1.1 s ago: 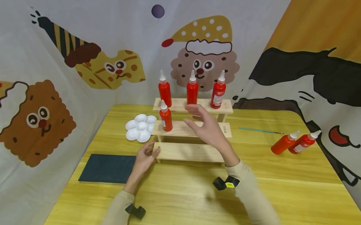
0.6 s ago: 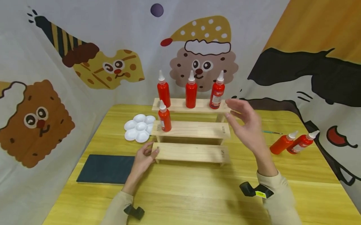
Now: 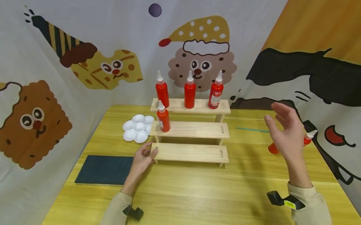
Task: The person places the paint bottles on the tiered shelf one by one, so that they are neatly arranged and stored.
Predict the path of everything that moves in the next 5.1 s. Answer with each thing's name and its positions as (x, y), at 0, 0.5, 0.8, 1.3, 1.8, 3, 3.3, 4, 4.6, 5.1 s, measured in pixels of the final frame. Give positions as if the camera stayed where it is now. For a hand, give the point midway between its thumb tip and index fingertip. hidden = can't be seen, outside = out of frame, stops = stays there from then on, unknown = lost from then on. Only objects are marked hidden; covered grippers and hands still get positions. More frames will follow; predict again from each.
red paint bottle with white nozzle: (275, 147) (275, 147) (275, 147) (275, 147) (279, 143) (266, 132) (257, 126) (214, 119) (192, 118) (187, 118)
right hand: (272, 110) (299, 119) (301, 126) (291, 138) (280, 143) (262, 131) (253, 124) (211, 120) (188, 119) (186, 120)

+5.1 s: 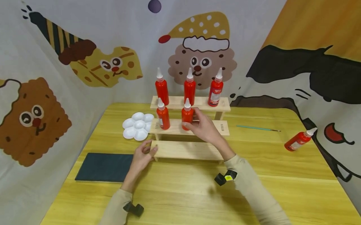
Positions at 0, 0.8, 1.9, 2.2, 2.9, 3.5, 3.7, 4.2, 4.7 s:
red paint bottle with white nozzle: (299, 141) (299, 141) (299, 141) (299, 141) (299, 141) (297, 141) (296, 141) (294, 134) (286, 126)
right hand: (185, 118) (218, 109) (313, 110) (322, 117) (309, 138) (296, 144) (294, 144) (292, 136) (281, 127)

